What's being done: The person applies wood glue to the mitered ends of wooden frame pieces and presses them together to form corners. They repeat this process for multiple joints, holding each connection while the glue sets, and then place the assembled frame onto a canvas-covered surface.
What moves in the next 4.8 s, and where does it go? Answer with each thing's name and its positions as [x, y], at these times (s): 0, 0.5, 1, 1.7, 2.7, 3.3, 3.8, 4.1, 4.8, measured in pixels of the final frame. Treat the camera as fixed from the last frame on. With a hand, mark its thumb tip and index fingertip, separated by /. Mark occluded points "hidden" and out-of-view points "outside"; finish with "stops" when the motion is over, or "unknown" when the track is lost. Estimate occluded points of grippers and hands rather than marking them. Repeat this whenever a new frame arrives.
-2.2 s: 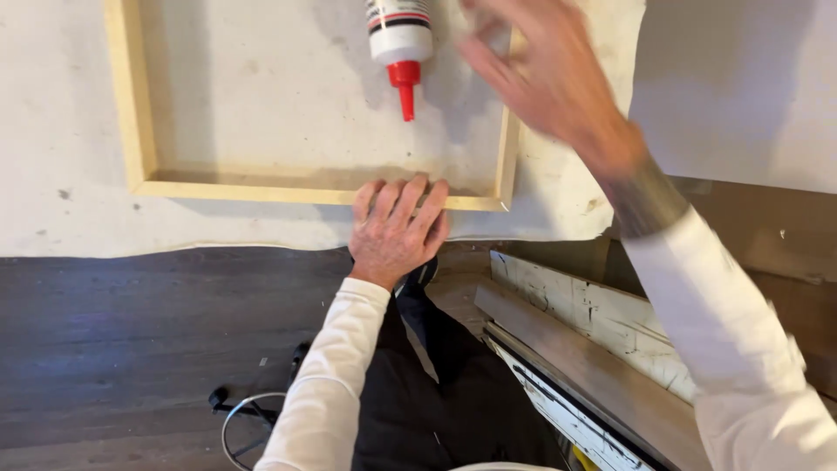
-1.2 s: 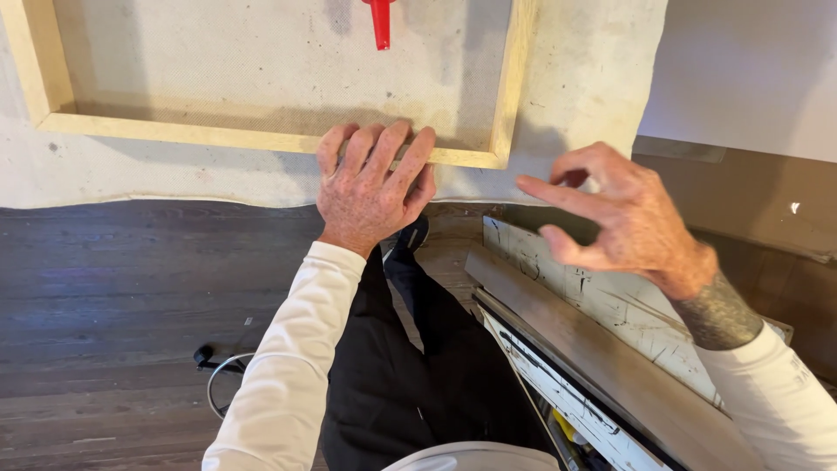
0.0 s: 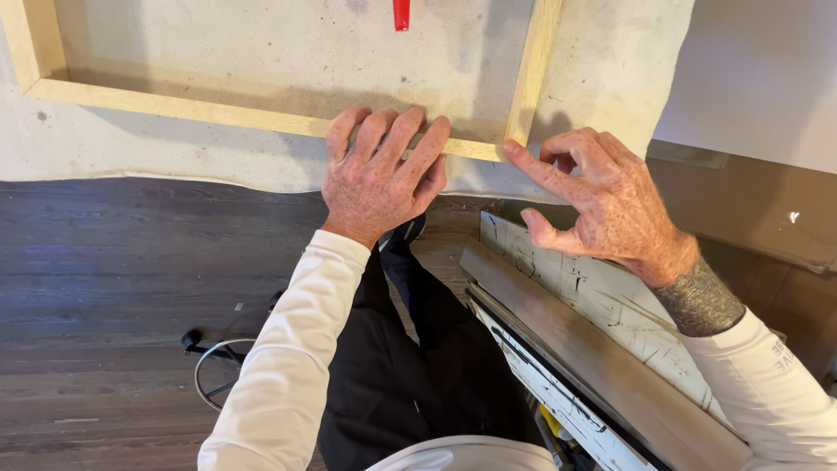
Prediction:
right hand: [525, 205]/[508, 150] [555, 227]/[541, 182] [520, 200]/[506, 143] [517, 208]/[505, 145] [514, 225]/[516, 142] [537, 203]/[527, 140] [530, 196]/[505, 148] [528, 197]/[506, 149] [519, 229]/[534, 126]

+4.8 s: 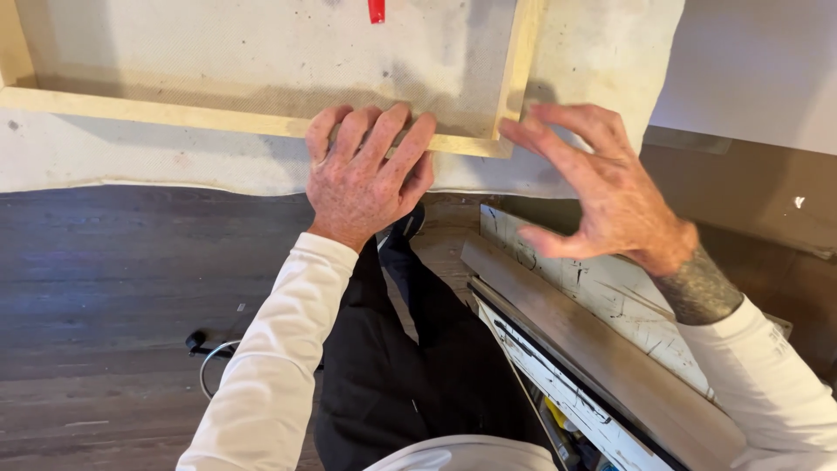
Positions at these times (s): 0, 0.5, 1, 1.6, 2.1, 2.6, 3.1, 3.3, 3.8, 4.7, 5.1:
rectangular wooden frame: [255, 123] [252, 125] [257, 122] [198, 150] hidden hidden outside outside outside outside outside
left hand: [417, 140]/[428, 120] [421, 139]/[427, 119] [416, 138]/[425, 119] [444, 196]/[413, 169] unknown
right hand: [515, 230]/[527, 125] [513, 218]/[507, 131] [529, 241]/[537, 164] [694, 383]/[682, 255] unknown

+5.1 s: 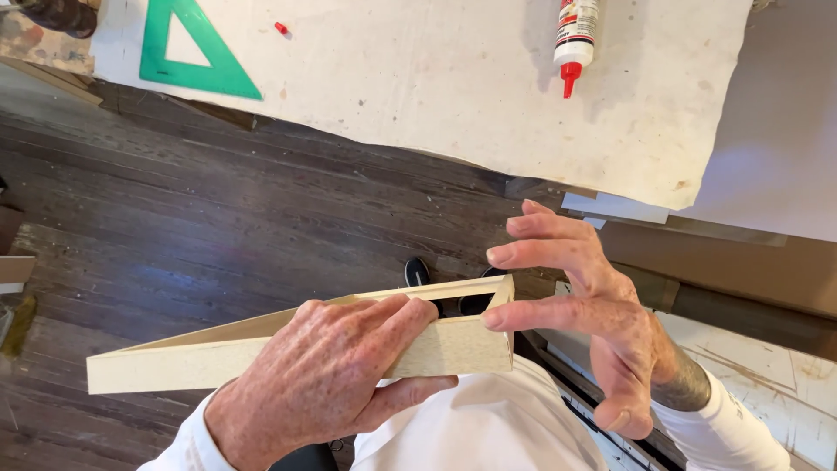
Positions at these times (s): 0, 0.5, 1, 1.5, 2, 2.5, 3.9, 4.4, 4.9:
rectangular wooden frame: [425, 348] [434, 353] [433, 352] [432, 352] [424, 350] [424, 345] [412, 348] [406, 345] [329, 320]
left hand: [454, 383]/[409, 339] [457, 391]/[423, 335] [459, 389]/[418, 337] [457, 388]/[415, 338] [451, 390]/[413, 334] [445, 383]/[413, 326] [436, 385]/[401, 330] [427, 380]/[396, 321] unknown
right hand: [614, 409]/[492, 324] [711, 454]/[534, 388] [622, 449]/[517, 337] [654, 457]/[531, 360] [675, 470]/[520, 414] outside/[522, 368] outside/[580, 324] outside/[640, 326] [632, 334]/[669, 214]

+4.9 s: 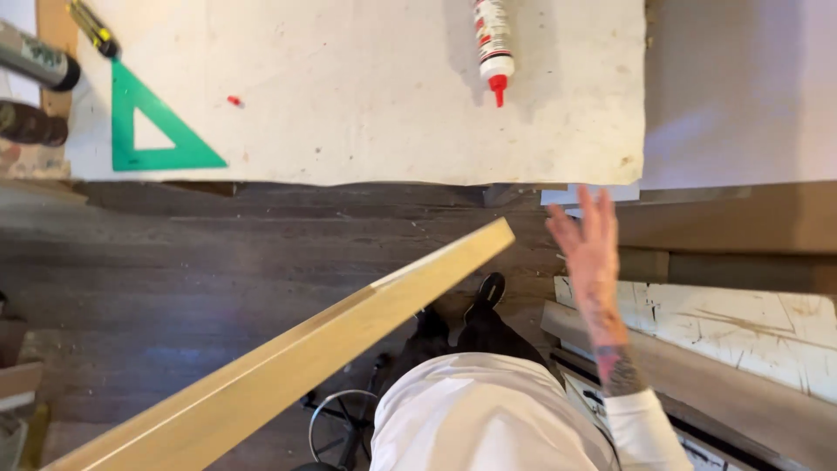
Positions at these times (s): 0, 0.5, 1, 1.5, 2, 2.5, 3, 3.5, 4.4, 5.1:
rectangular wooden frame: [298, 353] [221, 345] [370, 335] [390, 326] [382, 327] [365, 341] [370, 346] [386, 313] [413, 224] [411, 228]
white glue bottle with red nozzle: [493, 34] [493, 34] [493, 34] [493, 34] [493, 34] [493, 34] [493, 34] [493, 34] [492, 9] [474, 36]
right hand: [593, 308]/[602, 191] [419, 266]/[476, 144] [427, 357]/[507, 238] [433, 347]/[499, 216] [461, 462]/[423, 308] outside/[408, 345] outside/[450, 358] [497, 57]/[545, 27] outside outside

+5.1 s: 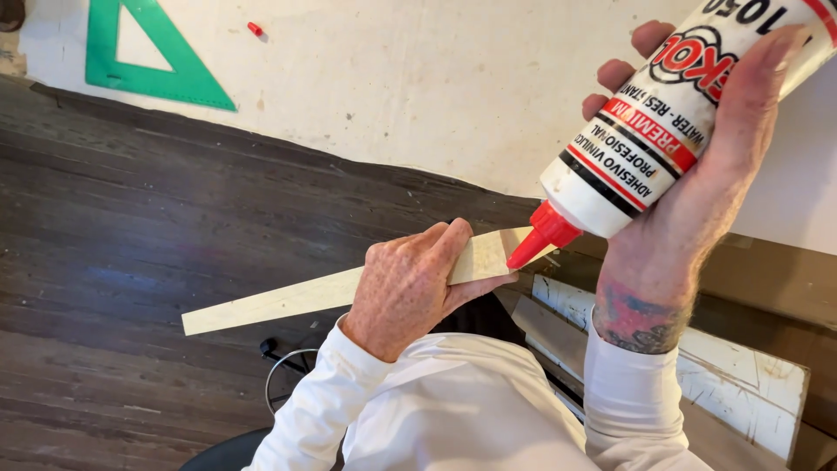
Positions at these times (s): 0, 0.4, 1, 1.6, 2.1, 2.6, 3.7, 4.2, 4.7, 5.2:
rectangular wooden frame: [471, 262] [465, 256] [463, 251] [462, 249] [423, 273] [407, 272] [419, 311] [427, 307] stops
white glue bottle with red nozzle: [680, 94] [657, 89] [656, 83] [654, 56] [470, 55] [466, 45] [485, 51] stops
left hand: [511, 277]/[453, 251] [505, 273]/[446, 248] [501, 267]/[440, 246] [501, 268]/[442, 246] [456, 287]/[408, 275] [442, 285]/[392, 276] [462, 327]/[404, 307] [466, 319]/[404, 303] [471, 319]/[407, 304] [472, 315]/[408, 302]
right hand: [780, 56]/[709, 23] [760, 39]/[689, 17] [757, 34]/[700, 4] outside [439, 47]/outside [456, 79]/[490, 18] [519, 432]/[465, 358] [490, 442]/[461, 301] [482, 442]/[463, 302] [489, 450]/[468, 304]

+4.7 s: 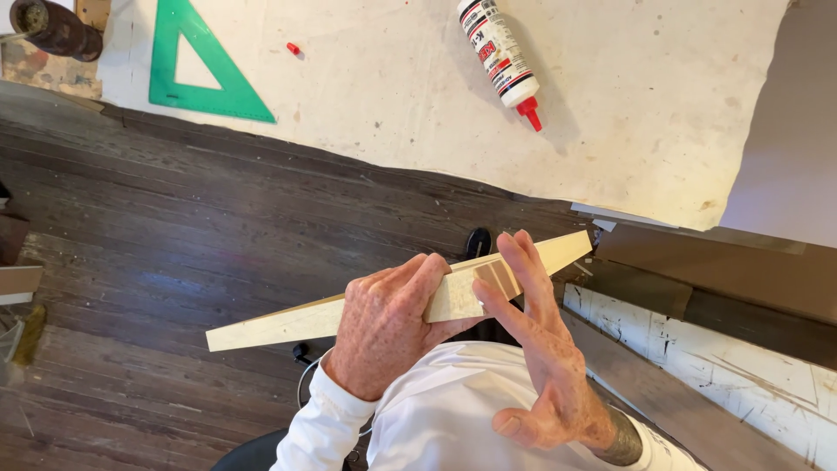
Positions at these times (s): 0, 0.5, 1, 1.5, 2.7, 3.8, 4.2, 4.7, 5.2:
left hand: [491, 309]/[428, 294] [491, 304]/[430, 292] [493, 307]/[432, 292] [488, 306]/[428, 290] [488, 305]/[425, 286] [478, 314]/[425, 288] [484, 313]/[427, 289] [492, 324]/[427, 296] [484, 328]/[430, 295]
right hand: [497, 418]/[480, 287] [503, 425]/[484, 289] [520, 425]/[495, 280] [485, 425]/[486, 289] [525, 425]/[481, 281] [579, 440]/[486, 349] [563, 446]/[486, 318] [549, 415]/[500, 283] [526, 439]/[475, 299]

